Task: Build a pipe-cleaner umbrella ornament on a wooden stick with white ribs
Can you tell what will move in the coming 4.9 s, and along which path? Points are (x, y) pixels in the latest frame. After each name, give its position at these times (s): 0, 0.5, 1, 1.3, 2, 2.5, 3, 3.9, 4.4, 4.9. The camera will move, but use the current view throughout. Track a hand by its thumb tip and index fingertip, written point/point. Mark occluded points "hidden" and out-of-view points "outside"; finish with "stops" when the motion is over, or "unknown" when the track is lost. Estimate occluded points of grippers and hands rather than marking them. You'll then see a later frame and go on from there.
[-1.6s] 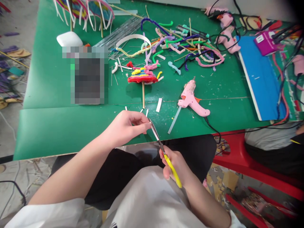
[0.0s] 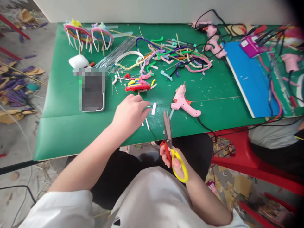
yellow and red handled scissors: (171, 147) (184, 151) (182, 154) (187, 157) (169, 152) (161, 151) stops
wide white strip: (154, 108) (154, 108) (155, 106) (159, 106) (144, 120) (144, 121) (146, 123) stops
left hand: (148, 108)/(147, 106) (154, 108)/(152, 110) (155, 111)/(153, 108) (153, 106)/(153, 107) (145, 122)/(138, 108) (144, 124)/(138, 116) (147, 127)/(141, 117) (148, 126)/(141, 118) stops
right hand: (179, 163)/(162, 155) (193, 169)/(173, 159) (189, 172)/(173, 161) (192, 174)/(178, 163) (157, 166)/(161, 152) (150, 165)/(156, 154) (155, 167)/(157, 154) (153, 165)/(157, 154) (150, 164)/(159, 156) (150, 162)/(160, 158)

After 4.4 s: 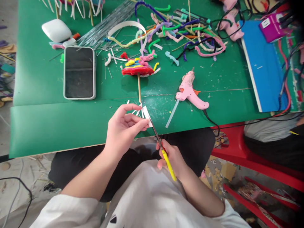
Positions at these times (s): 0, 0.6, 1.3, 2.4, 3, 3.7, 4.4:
left hand: (150, 120)/(141, 110) (150, 119)/(140, 112) (149, 119)/(139, 114) (150, 119)/(141, 111) (149, 119)/(145, 123) stops
right hand: (150, 161)/(159, 151) (149, 159)/(160, 153) (156, 157)/(161, 154) (154, 153)/(162, 155) (150, 159)/(158, 154) (149, 154)/(160, 155) (148, 156)/(160, 155)

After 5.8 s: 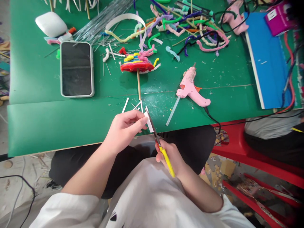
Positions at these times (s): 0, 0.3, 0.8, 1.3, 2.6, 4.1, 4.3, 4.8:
wide white strip: (149, 122) (149, 122) (144, 116) (138, 113) (142, 115) stops
left hand: (150, 119)/(147, 125) (149, 118)/(146, 125) (144, 112)/(143, 118) (137, 109)/(136, 116) (141, 112)/(139, 119) stops
right hand: (149, 151)/(159, 153) (150, 151)/(159, 154) (154, 151)/(160, 149) (147, 173)/(154, 147) (146, 165)/(155, 151) (149, 157)/(159, 152) (152, 156)/(159, 153) (156, 155)/(159, 154)

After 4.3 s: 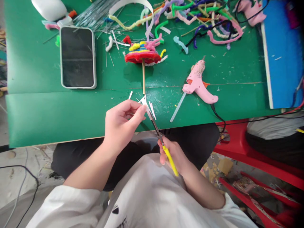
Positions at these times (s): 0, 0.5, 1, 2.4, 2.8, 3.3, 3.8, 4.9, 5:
left hand: (145, 106)/(143, 114) (146, 106)/(144, 113) (146, 107)/(144, 114) (152, 111)/(149, 114) (151, 112)/(149, 115) (153, 112)/(150, 115) (152, 113)/(149, 116) (149, 110)/(145, 115) (151, 112)/(147, 117)

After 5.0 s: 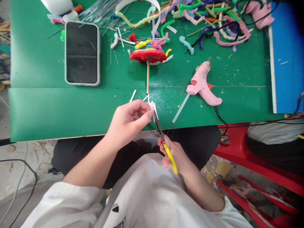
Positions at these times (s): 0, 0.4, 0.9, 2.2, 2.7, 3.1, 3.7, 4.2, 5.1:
wide white strip: (152, 112) (155, 117) (156, 118) (156, 117) (156, 119) stops
left hand: (155, 112)/(150, 116) (157, 116)/(152, 120) (157, 118)/(152, 122) (158, 115)/(153, 119) stops
right hand: (152, 157)/(159, 145) (154, 150)/(157, 145) (152, 154)/(159, 147) (158, 151)/(161, 149) (151, 156)/(159, 148) (154, 156)/(157, 146) (153, 156)/(160, 149) (152, 150)/(160, 148) (152, 154)/(160, 149)

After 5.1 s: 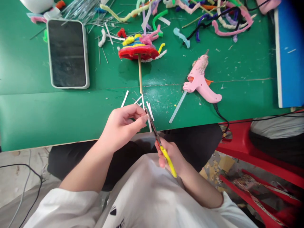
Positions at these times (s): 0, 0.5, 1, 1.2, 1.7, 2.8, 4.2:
yellow and red handled scissors: (161, 144) (160, 145) (160, 144) (163, 140) (205, 127) (253, 80) outside
wide white strip: (149, 123) (150, 124) (149, 123) (144, 118) (138, 105) hidden hidden
pipe-cleaner umbrella on wooden stick: (139, 52) (139, 52) (139, 52) (139, 52) (139, 52) (139, 52) (104, 23)
left hand: (149, 117)/(146, 122) (150, 118)/(145, 123) (148, 118)/(144, 123) (142, 113)/(140, 118) (131, 103)/(132, 105) (131, 71)/(127, 83) (122, 26)/(107, 16)
right hand: (149, 157)/(158, 151) (148, 156)/(155, 150) (150, 152)/(161, 151) (154, 150)/(160, 149) (194, 138)/(187, 132) (220, 86)/(226, 73) unknown

